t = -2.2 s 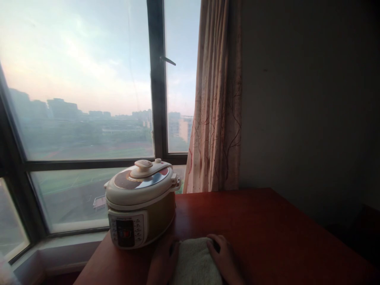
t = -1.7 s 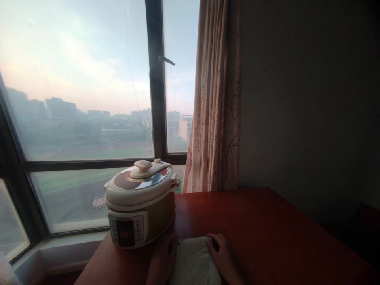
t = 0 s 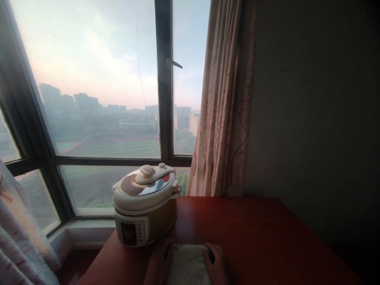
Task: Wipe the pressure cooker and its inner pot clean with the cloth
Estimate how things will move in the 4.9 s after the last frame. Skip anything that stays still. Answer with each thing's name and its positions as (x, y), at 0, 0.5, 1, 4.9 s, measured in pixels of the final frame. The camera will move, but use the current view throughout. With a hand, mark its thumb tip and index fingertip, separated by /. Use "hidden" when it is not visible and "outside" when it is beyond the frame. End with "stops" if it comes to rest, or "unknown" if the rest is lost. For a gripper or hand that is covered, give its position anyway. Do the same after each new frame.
patterned gray-brown cloth: (189, 265) (189, 265) (189, 265) (222, 185)
left hand: (171, 246)/(175, 243) (125, 250)/(129, 251) (122, 182)/(124, 184) (154, 228)/(155, 225)
right hand: (206, 250)/(203, 246) (207, 232)/(206, 229) (187, 189)/(186, 189) (237, 180)/(233, 178)

